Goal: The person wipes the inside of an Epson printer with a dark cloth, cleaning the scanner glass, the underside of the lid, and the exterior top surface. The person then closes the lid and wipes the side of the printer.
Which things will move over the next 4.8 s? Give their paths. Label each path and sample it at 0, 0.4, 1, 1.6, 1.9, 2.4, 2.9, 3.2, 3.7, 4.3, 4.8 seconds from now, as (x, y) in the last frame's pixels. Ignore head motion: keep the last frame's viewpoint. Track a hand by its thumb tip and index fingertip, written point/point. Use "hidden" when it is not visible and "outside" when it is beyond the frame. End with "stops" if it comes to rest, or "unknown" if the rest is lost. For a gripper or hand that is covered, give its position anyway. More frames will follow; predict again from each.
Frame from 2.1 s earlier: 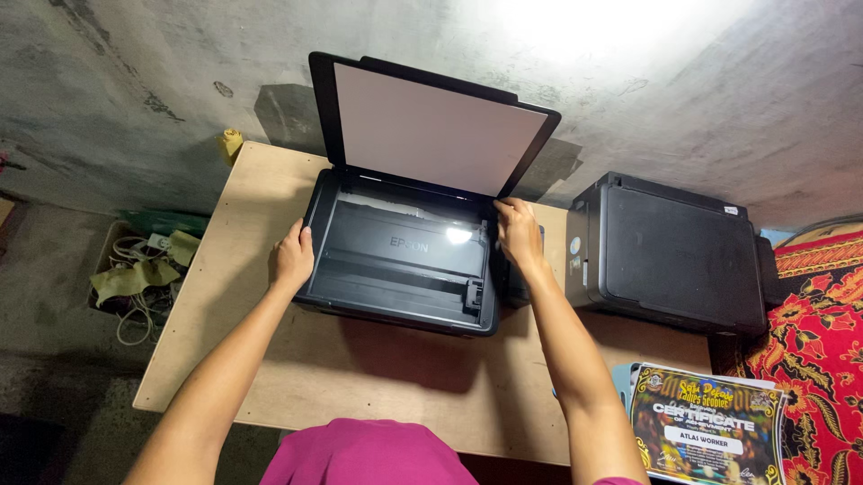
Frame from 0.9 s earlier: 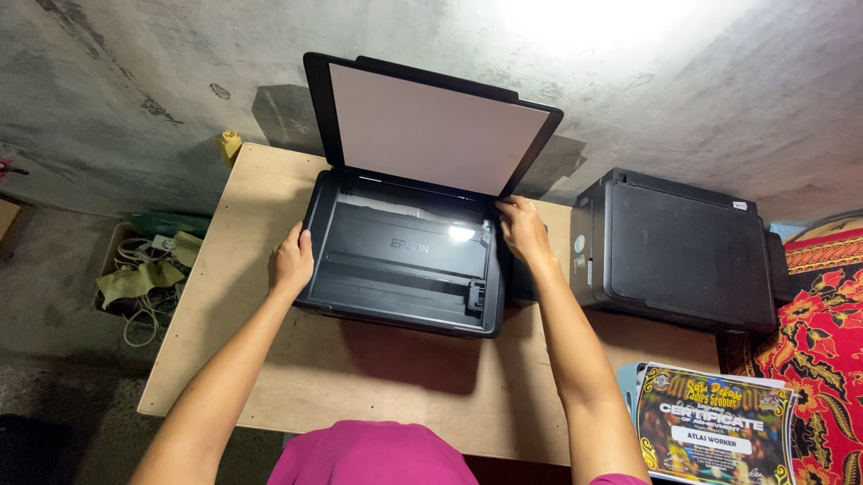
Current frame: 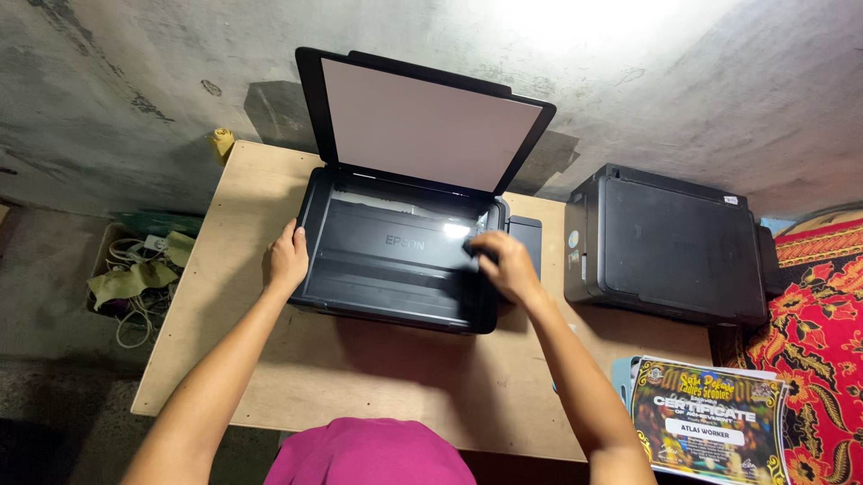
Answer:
dark cloth: (473, 248) (473, 216) (454, 282) (449, 237) (434, 309) (460, 202) (420, 309) (435, 259) (447, 238) (457, 248) (462, 242)
right hand: (483, 258)/(475, 244) (474, 229)/(469, 214) (462, 291)/(451, 278) (452, 249)/(449, 233) (446, 322)/(431, 309) (465, 213)/(454, 198) (432, 322)/(418, 308) (444, 274)/(430, 257) (452, 250)/(452, 235) (465, 258)/(455, 248) (460, 245)/(464, 234)

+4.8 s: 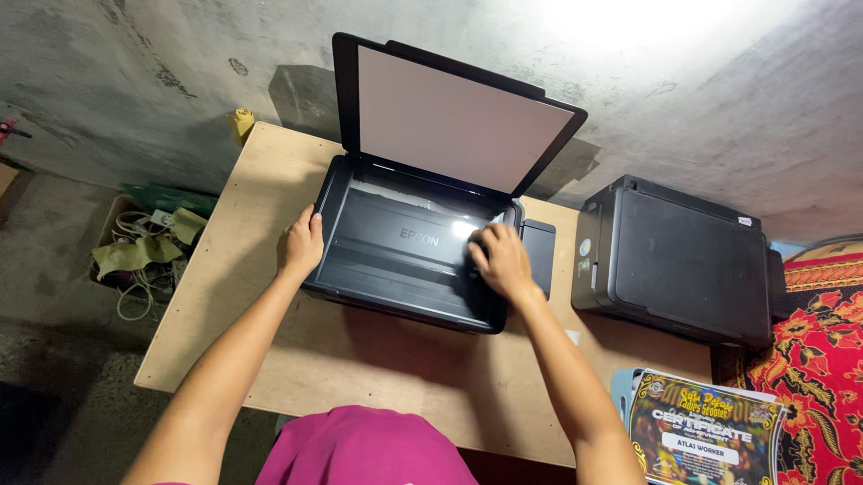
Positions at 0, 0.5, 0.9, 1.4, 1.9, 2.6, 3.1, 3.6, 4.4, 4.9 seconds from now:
dark cloth: (475, 244) (461, 296) (495, 209) (469, 317) (504, 209) (476, 313) (509, 204) (491, 309) (479, 232) (463, 288)
right hand: (472, 247)/(477, 236) (467, 305)/(456, 287) (497, 216)/(496, 201) (474, 327)/(468, 312) (510, 215)/(502, 201) (485, 325)/(479, 309) (509, 218)/(505, 201) (499, 325)/(491, 304) (491, 245)/(480, 227) (471, 296)/(459, 280)

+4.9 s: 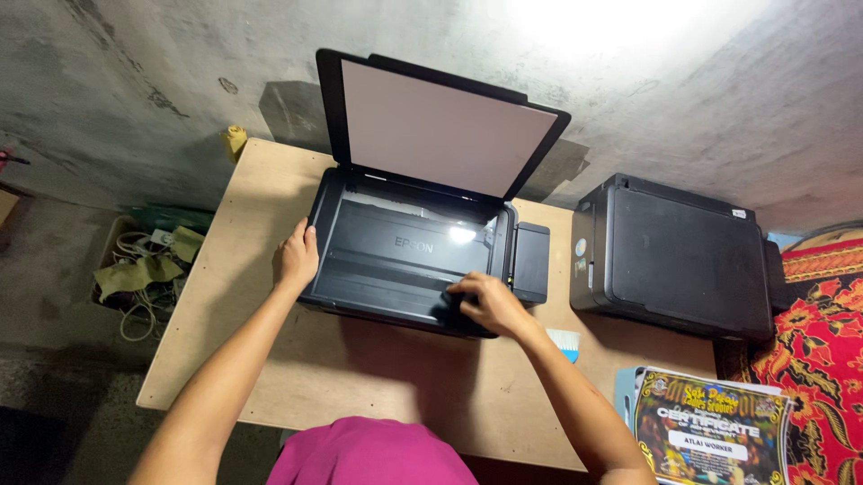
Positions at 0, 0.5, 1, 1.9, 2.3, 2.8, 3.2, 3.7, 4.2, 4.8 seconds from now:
dark cloth: (454, 295) (455, 228) (437, 291) (411, 310) (450, 200) (402, 302) (408, 247) (403, 241) (389, 262) (373, 247)
right hand: (463, 304)/(450, 288) (458, 244)/(455, 223) (448, 304)/(432, 289) (424, 319)/(413, 309) (454, 209)/(444, 196) (414, 312)/(401, 300) (421, 262)/(406, 246) (415, 262)/(404, 239) (407, 271)/(385, 262) (388, 264)/(373, 244)

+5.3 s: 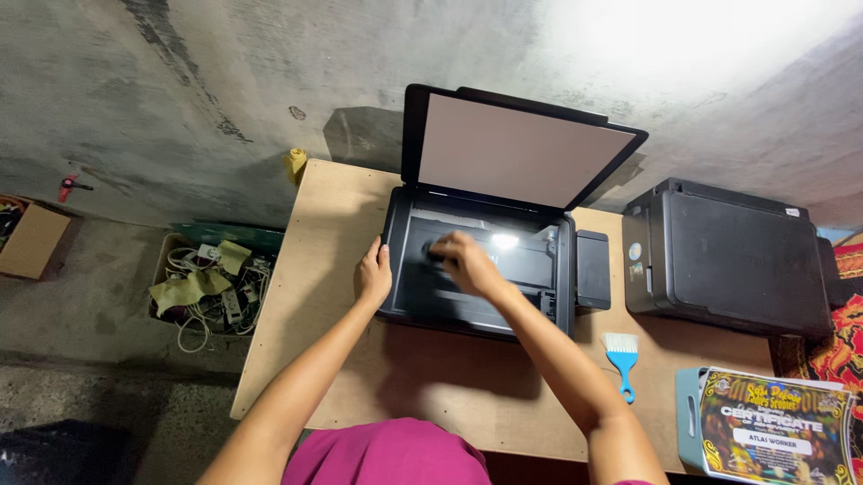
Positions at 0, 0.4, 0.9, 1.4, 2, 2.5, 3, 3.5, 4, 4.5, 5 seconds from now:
dark cloth: (431, 251) (442, 212) (409, 306) (413, 192) (388, 301) (451, 296) (550, 290) (398, 267) (557, 283) (410, 242) (506, 260)
left hand: (384, 246)/(379, 237) (382, 246)/(379, 237) (384, 248)/(385, 240) (383, 244)/(391, 239) (383, 246)/(388, 242) (391, 250)/(392, 242) (386, 257)/(382, 251) (379, 258)/(386, 250) (385, 259)/(385, 251) stops
right hand: (449, 262)/(432, 250) (441, 229)/(433, 214) (422, 316)/(408, 306) (414, 209)/(403, 189) (394, 310)/(383, 296) (453, 312)/(448, 291) (550, 296)/(555, 283) (398, 280)/(395, 260) (553, 288)/(561, 276) (414, 255)/(410, 240) (506, 275)/(504, 261)

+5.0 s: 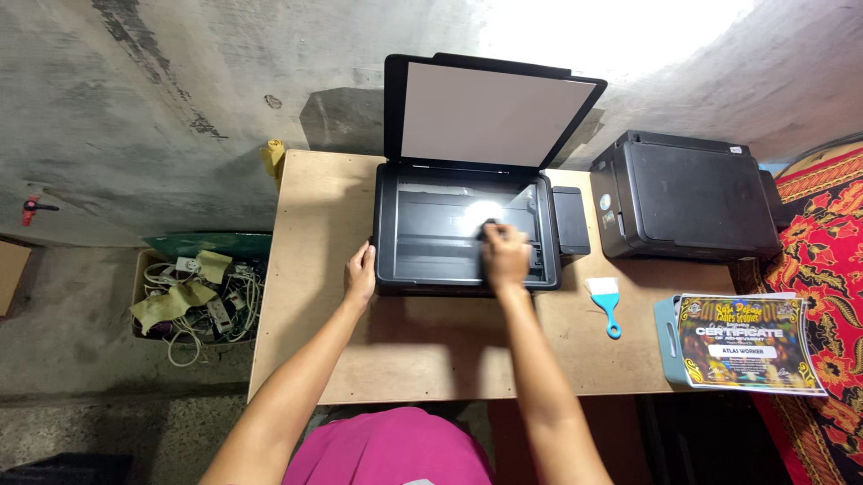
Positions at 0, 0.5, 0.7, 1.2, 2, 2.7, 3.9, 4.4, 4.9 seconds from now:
dark cloth: (488, 229) (478, 207) (401, 203) (497, 214) (392, 207) (536, 205) (532, 188) (409, 185) (552, 186)
left hand: (372, 248)/(369, 242) (372, 248)/(369, 241) (372, 247)/(372, 238) (372, 243)/(366, 232) (379, 239)/(369, 228) stops
right hand: (490, 243)/(487, 230) (478, 220)/(476, 205) (405, 220)/(398, 201) (494, 233)/(495, 212) (388, 224)/(384, 206) (531, 210)/(536, 197) (522, 198)/(526, 183) (403, 202)/(402, 178) (545, 198)/(551, 184)

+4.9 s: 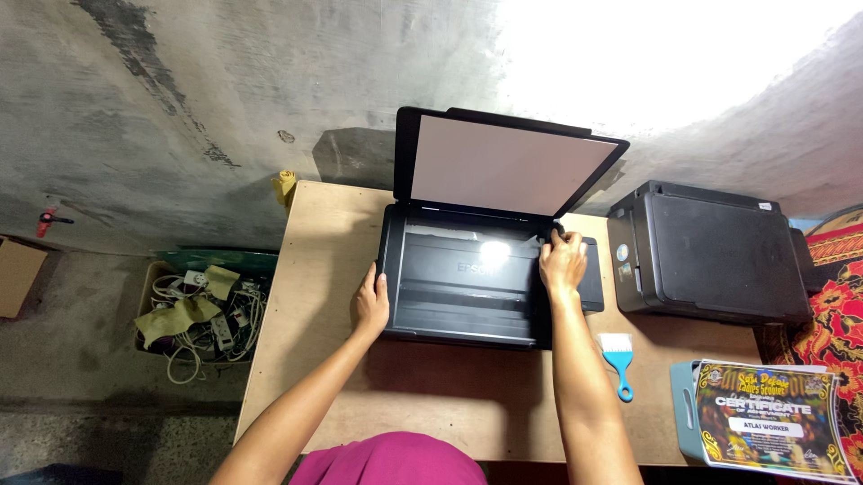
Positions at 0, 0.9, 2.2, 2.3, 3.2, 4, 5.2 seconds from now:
dark cloth: (556, 232) (477, 218) (501, 228) (541, 233) (438, 216) (427, 221) (414, 233)
right hand: (548, 243)/(554, 229) (470, 234)/(470, 217) (493, 229)/(500, 229) (534, 234)/(541, 230) (435, 234)/(431, 215) (431, 239)/(418, 216) (418, 249)/(409, 234)

